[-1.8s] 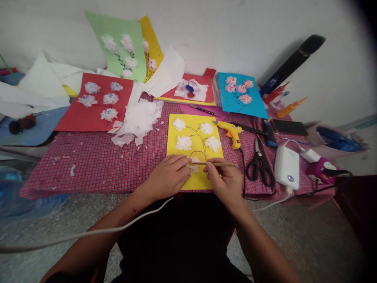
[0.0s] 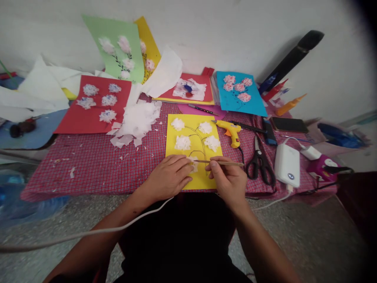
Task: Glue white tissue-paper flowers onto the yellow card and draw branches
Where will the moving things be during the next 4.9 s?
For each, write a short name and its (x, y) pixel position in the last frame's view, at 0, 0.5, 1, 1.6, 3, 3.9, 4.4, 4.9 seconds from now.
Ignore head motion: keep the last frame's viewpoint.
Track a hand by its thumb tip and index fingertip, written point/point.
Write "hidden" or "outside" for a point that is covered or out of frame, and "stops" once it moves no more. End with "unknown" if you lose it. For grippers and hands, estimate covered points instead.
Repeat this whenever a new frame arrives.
metal tweezers: (219, 163) (215, 167) (214, 168) (212, 169) (211, 166) (212, 165) (214, 169) (214, 172)
right hand: (212, 163)/(209, 162) (208, 167)/(204, 169) (208, 169)/(205, 167) (206, 170)/(203, 168) (203, 166)/(200, 164) (204, 166)/(200, 163) (211, 172)/(209, 168) (211, 174)/(208, 170)

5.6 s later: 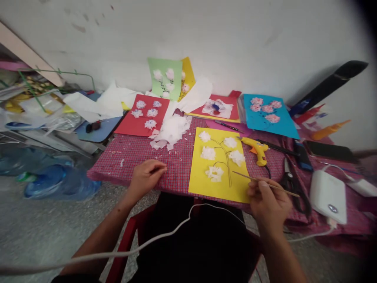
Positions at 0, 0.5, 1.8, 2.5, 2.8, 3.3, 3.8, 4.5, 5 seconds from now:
metal tweezers: (265, 184) (268, 187) (307, 189) (281, 182) (286, 187) (284, 187) (284, 187) (283, 187) (303, 191)
small white tissue piece: hidden hidden hidden hidden hidden hidden hidden (171, 145) (175, 152)
left hand: (166, 168)/(166, 169) (156, 150)/(156, 149) (147, 150)/(146, 146) (150, 155)/(145, 145) (149, 154)/(144, 142) (140, 151)/(137, 151) (103, 143)/(102, 133) (172, 149)/(170, 151) (174, 151)/(171, 152)
right hand: (260, 183)/(259, 180) (260, 185)/(259, 182) (281, 182)/(279, 179) (271, 182)/(270, 179) (271, 183)/(270, 180) (270, 184)/(269, 180) (271, 184)/(270, 180) (270, 184)/(269, 180) (278, 183)/(277, 178)

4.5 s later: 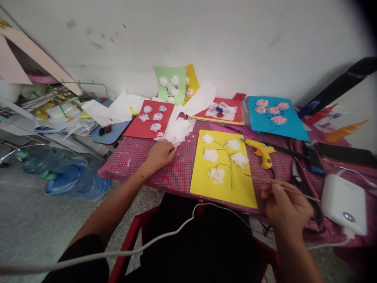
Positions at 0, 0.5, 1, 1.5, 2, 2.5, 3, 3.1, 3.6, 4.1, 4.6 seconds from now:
metal tweezers: (281, 187) (300, 190) (252, 191) (280, 187) (253, 185) stops
yellow hot glue gun: (261, 150) (261, 150) (261, 150) (261, 150) (261, 149) (282, 144) (257, 174) (252, 176) (256, 179) (257, 182) (259, 184)
small white tissue piece: (174, 146) (177, 152) (201, 168) (202, 166) (206, 176) (208, 185) (203, 179) (202, 178) (198, 173) hidden hidden
left hand: (175, 150)/(173, 152) (176, 152)/(173, 153) (200, 167)/(199, 170) (199, 165)/(198, 166) (201, 174)/(203, 176) (204, 184)/(207, 187) (202, 184)/(203, 188) (203, 182)/(204, 187) (198, 169)/(197, 171) (208, 168)/(210, 170) (218, 173)/(214, 175)
right hand: (272, 186)/(272, 182) (280, 185)/(280, 179) (250, 196)/(246, 188) (268, 190)/(262, 182) (268, 156)/(272, 159) (278, 156)/(277, 154) (250, 184)/(251, 182) (248, 187)/(250, 189) (250, 188)/(246, 188) (249, 192)/(246, 189) (251, 193)/(247, 191)

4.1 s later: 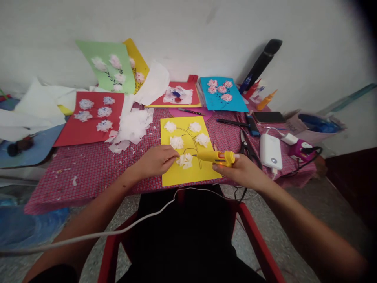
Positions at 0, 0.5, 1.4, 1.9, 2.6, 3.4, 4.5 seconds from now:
yellow hot glue gun: (217, 157) (219, 159) (204, 160) (200, 158) (199, 158) (197, 156) (211, 154)
left hand: (175, 158)/(178, 159) (185, 159)/(183, 162) (185, 156)/(182, 159) stops
right hand: (213, 168)/(211, 166) (215, 169)/(212, 167) (204, 168)/(208, 172) (201, 166)/(206, 170) (201, 166)/(205, 170) (201, 164)/(208, 165) (215, 163)/(224, 169)

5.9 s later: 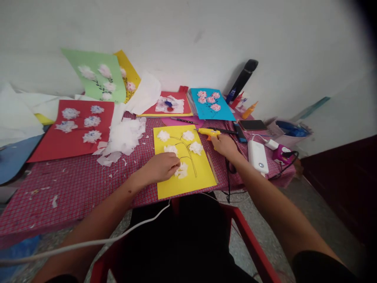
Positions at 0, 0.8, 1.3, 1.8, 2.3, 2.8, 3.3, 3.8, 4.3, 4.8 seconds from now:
metal tweezers: (212, 167) (211, 168) (215, 177) (221, 189) (210, 196) (203, 191) (219, 187) (206, 176) (196, 168) (191, 170)
small white tissue piece: hidden hidden (164, 168) (166, 166) (169, 170) (175, 173) (179, 172) (183, 169) (182, 167) (179, 168)
left hand: (179, 166)/(177, 169) (171, 179)/(176, 178) (122, 175)/(126, 173) (164, 169)/(161, 173) (167, 167)/(165, 171) (173, 170)/(171, 174) (178, 175)/(181, 164) (179, 170)/(180, 169) (179, 171)/(180, 171) (171, 170)/(179, 165)
right hand: (214, 137)/(215, 143) (213, 163)/(215, 165) (222, 169)/(215, 165) (216, 178)/(212, 173) (201, 182)/(197, 177) (197, 181)/(192, 176) (193, 162)/(190, 165) (187, 161)/(187, 167) (184, 162)/(184, 166) (183, 163)/(183, 166)

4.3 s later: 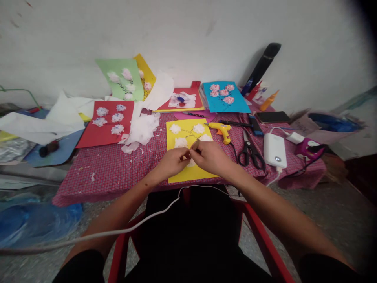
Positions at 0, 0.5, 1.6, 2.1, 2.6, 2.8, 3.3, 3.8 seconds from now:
metal tweezers: (194, 145) (193, 147) (221, 154) (228, 160) (208, 160) (205, 159) (201, 153) (198, 150)
left hand: (188, 159)/(189, 160) (180, 158)/(188, 154) (175, 163)/(181, 161) (178, 164)/(183, 161) stops
right hand: (192, 150)/(192, 154) (191, 152)/(191, 155) (214, 155)/(209, 152) (225, 160)/(219, 155) (204, 162)/(199, 159) (200, 161)/(196, 160) (196, 153)/(192, 155) (193, 151)/(193, 158)

